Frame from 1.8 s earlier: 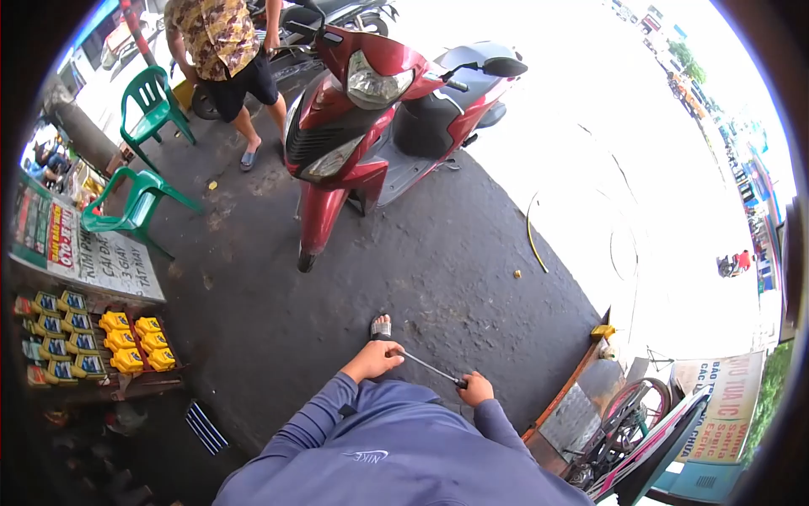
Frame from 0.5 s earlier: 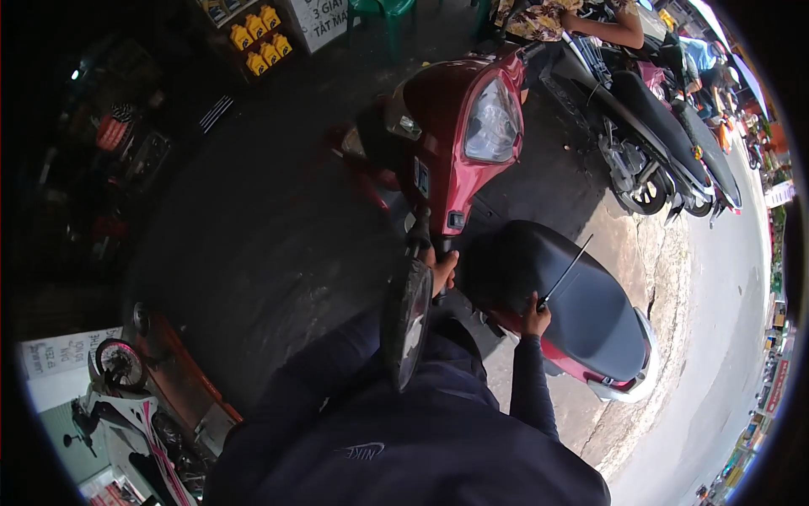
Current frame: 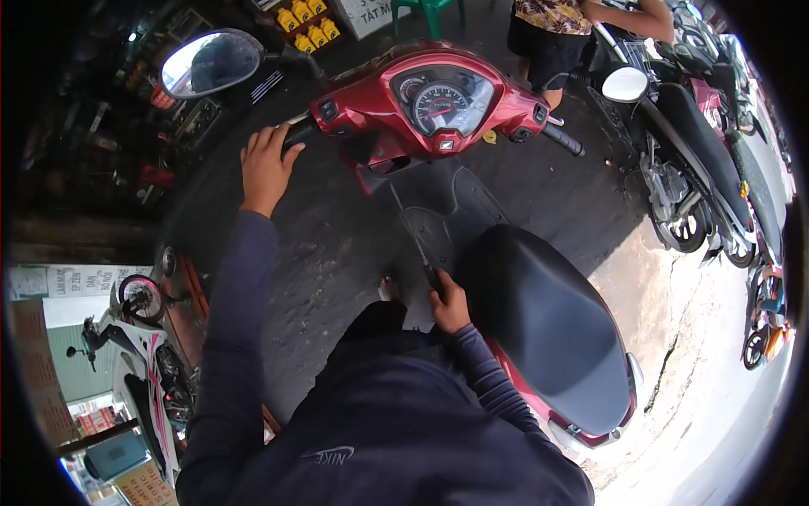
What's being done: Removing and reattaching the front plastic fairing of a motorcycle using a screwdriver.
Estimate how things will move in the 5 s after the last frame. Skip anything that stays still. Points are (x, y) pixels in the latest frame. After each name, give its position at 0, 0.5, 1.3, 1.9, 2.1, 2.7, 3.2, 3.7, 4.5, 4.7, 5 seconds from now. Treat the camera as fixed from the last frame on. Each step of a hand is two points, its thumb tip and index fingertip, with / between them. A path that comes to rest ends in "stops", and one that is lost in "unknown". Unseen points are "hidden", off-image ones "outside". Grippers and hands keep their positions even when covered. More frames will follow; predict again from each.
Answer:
long black-handled screwdriver: (421, 253) (437, 226) (444, 193) (399, 138) (405, 135) (439, 149) (427, 137) (419, 118) (411, 127) (419, 125) (418, 128)
red scooter: (442, 152) (452, 157) (452, 157) (448, 158) (450, 152) (451, 159) (448, 157) (437, 148) (440, 171) stops
left hand: (301, 146)/(291, 129) (385, 157)/(389, 159) (411, 154)/(416, 164) (405, 167)/(400, 157) (406, 169)/(396, 146) (406, 172)/(393, 145) (400, 169)/(391, 140) (391, 168)/(388, 142) (408, 153)/(401, 148) (404, 158)/(396, 150) (401, 162)/(399, 146)
right hand: (433, 291)/(439, 268) (445, 245)/(442, 217) (453, 207)/(446, 189) (418, 140)/(414, 131) (417, 135)/(430, 141) (468, 156)/(476, 143) (439, 135)/(447, 126) (432, 113)/(440, 100) (411, 103)/(431, 88) (424, 117)/(439, 99) (423, 115)/(439, 103)

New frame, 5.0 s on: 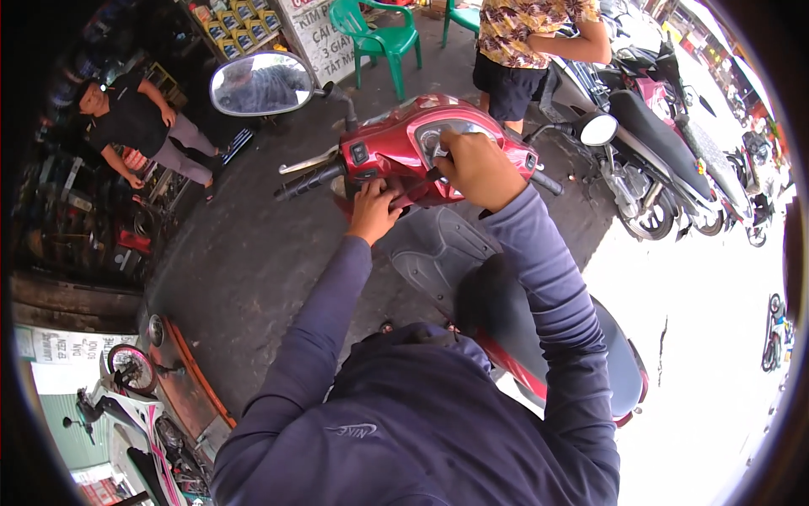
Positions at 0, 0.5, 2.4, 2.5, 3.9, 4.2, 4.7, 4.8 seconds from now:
long black-handled screwdriver: (432, 175) (419, 164) (438, 175) (434, 174) (522, 303) (520, 304) (518, 310) (519, 312)
red scooter: (436, 209) (428, 200) (436, 190) (436, 191) (433, 208) stops
left hand: (400, 208)/(398, 193) (397, 204)/(394, 195) (407, 206)/(403, 189) (406, 204)/(402, 188) (383, 205)/(384, 191) (369, 206)/(378, 201) (410, 273)/(410, 273) (408, 270)/(404, 269)
right hand: (437, 163)/(448, 150) (422, 161)/(429, 149) (446, 160)/(451, 137) (453, 163)/(459, 139) (550, 319)/(555, 312) (550, 321)/(557, 314) (549, 323)/(558, 319) (549, 325)/(558, 322)

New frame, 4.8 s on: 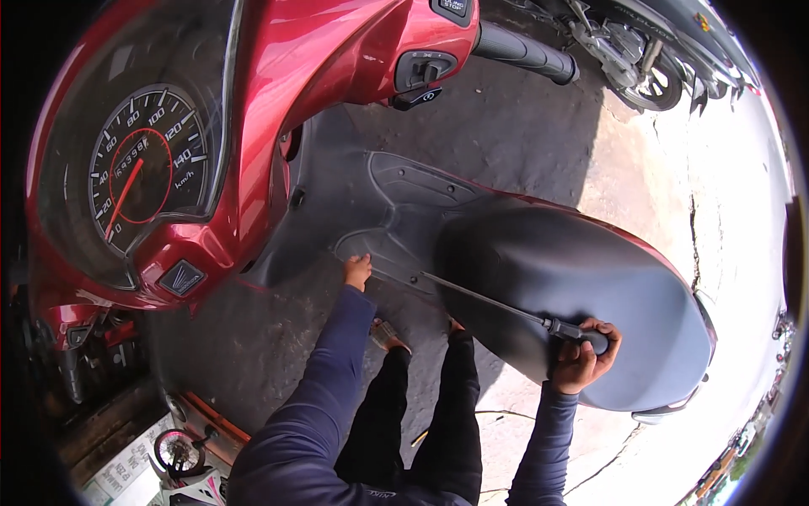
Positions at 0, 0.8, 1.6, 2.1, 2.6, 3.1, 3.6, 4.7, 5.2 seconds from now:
long black-handled screwdriver: (536, 319) (528, 282) (592, 168) (208, 61) (227, 29) (224, 54) (290, 80) outside outside
red scooter: (322, 196) (280, 232) (335, 213) (335, 213) (304, 223) (321, 214) (346, 197) (347, 209) (348, 207)
left hand: (369, 254)/(366, 252) (280, 403)/(283, 405) (271, 438)/(295, 435) (210, 93)/(232, 73) (280, 126)/(293, 103) (276, 109)/(293, 91) (309, 126)/(329, 111) (286, 112)/(300, 90) (293, 114)/(310, 90)
right hand: (591, 339)/(603, 321) (581, 282)/(585, 276) unknown

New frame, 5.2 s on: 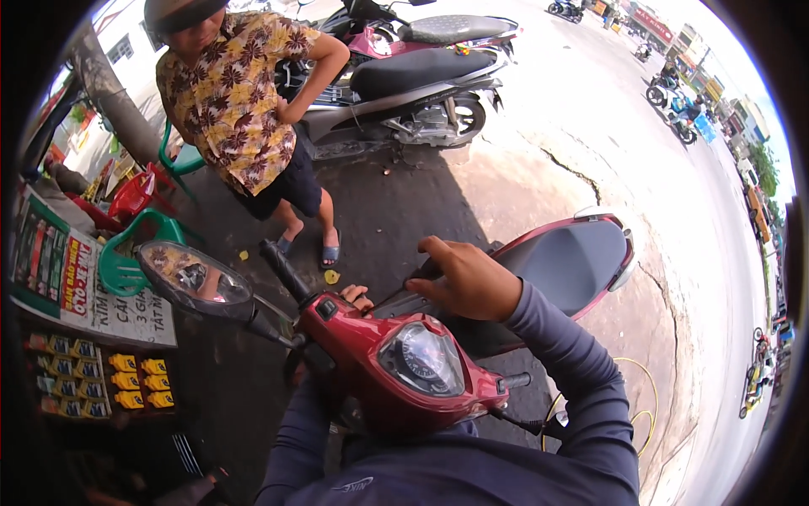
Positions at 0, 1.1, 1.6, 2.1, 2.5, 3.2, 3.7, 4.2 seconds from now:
long black-handled screwdriver: (410, 282) (408, 288) (413, 284) (425, 272) (538, 249) (615, 375) (440, 458) (402, 463)
left hand: (373, 318)/(371, 305) (372, 311)/(367, 305) (375, 304)/(368, 299) (378, 299)/(371, 295) (358, 298)/(351, 294) (379, 308)/(374, 300) (371, 293)/(370, 282) (324, 275)/(326, 263)
right hand: (428, 278)/(425, 252) (434, 265)/(421, 243) (440, 274)/(428, 245) (458, 262)/(437, 240) (568, 237)/(564, 217) (647, 374)/(652, 365) (457, 477)/(456, 478) (418, 472)/(419, 473)

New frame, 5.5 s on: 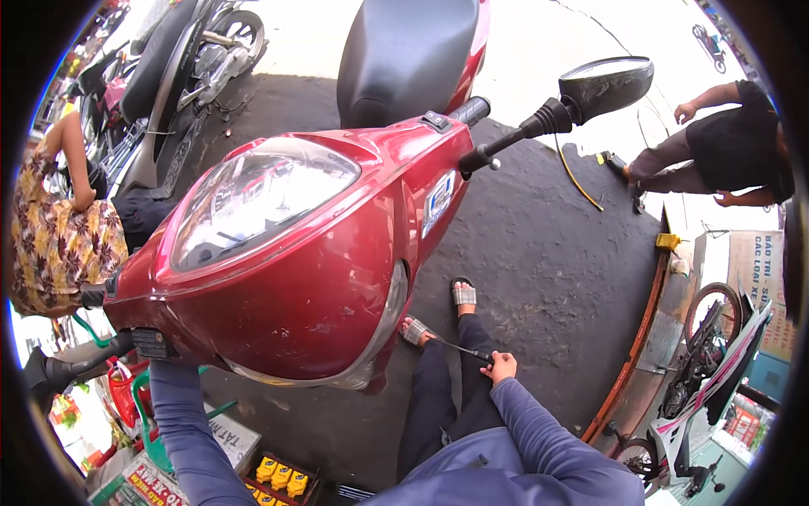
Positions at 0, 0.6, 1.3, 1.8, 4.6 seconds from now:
long black-handled screwdriver: (465, 350) (482, 346) (520, 359) (480, 361) (421, 408)
left hand: (159, 296)/(160, 283) (183, 373)/(182, 357) (423, 256)/(411, 255) (338, 428)/(332, 426) (261, 346)/(265, 339)
right hand: (495, 350)/(494, 354) (508, 352)/(508, 358) (527, 370)/(530, 370) (472, 393)/(487, 385) (415, 406)/(423, 401)

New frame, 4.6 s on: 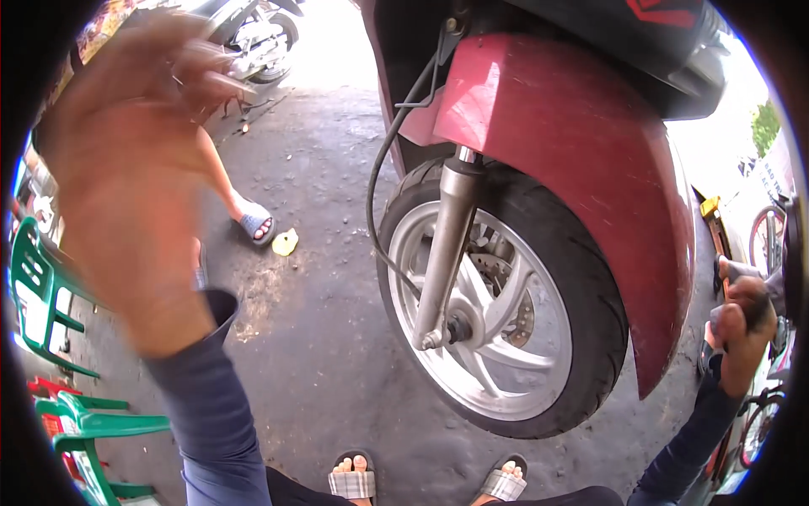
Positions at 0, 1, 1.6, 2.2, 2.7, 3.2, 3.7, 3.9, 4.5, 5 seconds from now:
long black-handled screwdriver: (748, 299) (657, 152) (648, 128) (650, 124) (652, 225) (666, 213) (672, 216) (672, 214) (655, 137) (653, 129)
left hand: (236, 87)/(293, 42) outside outside outside outside outside outside outside outside outside
right hand: (735, 316)/(737, 296) (671, 212)/(675, 210) (663, 172)/(673, 161) (663, 166)/(665, 165) (673, 309)/(690, 274) (680, 305)/(691, 272) (680, 308)/(691, 269) (682, 308)/(694, 272) (681, 192)/(689, 156) (676, 176)/(686, 139)

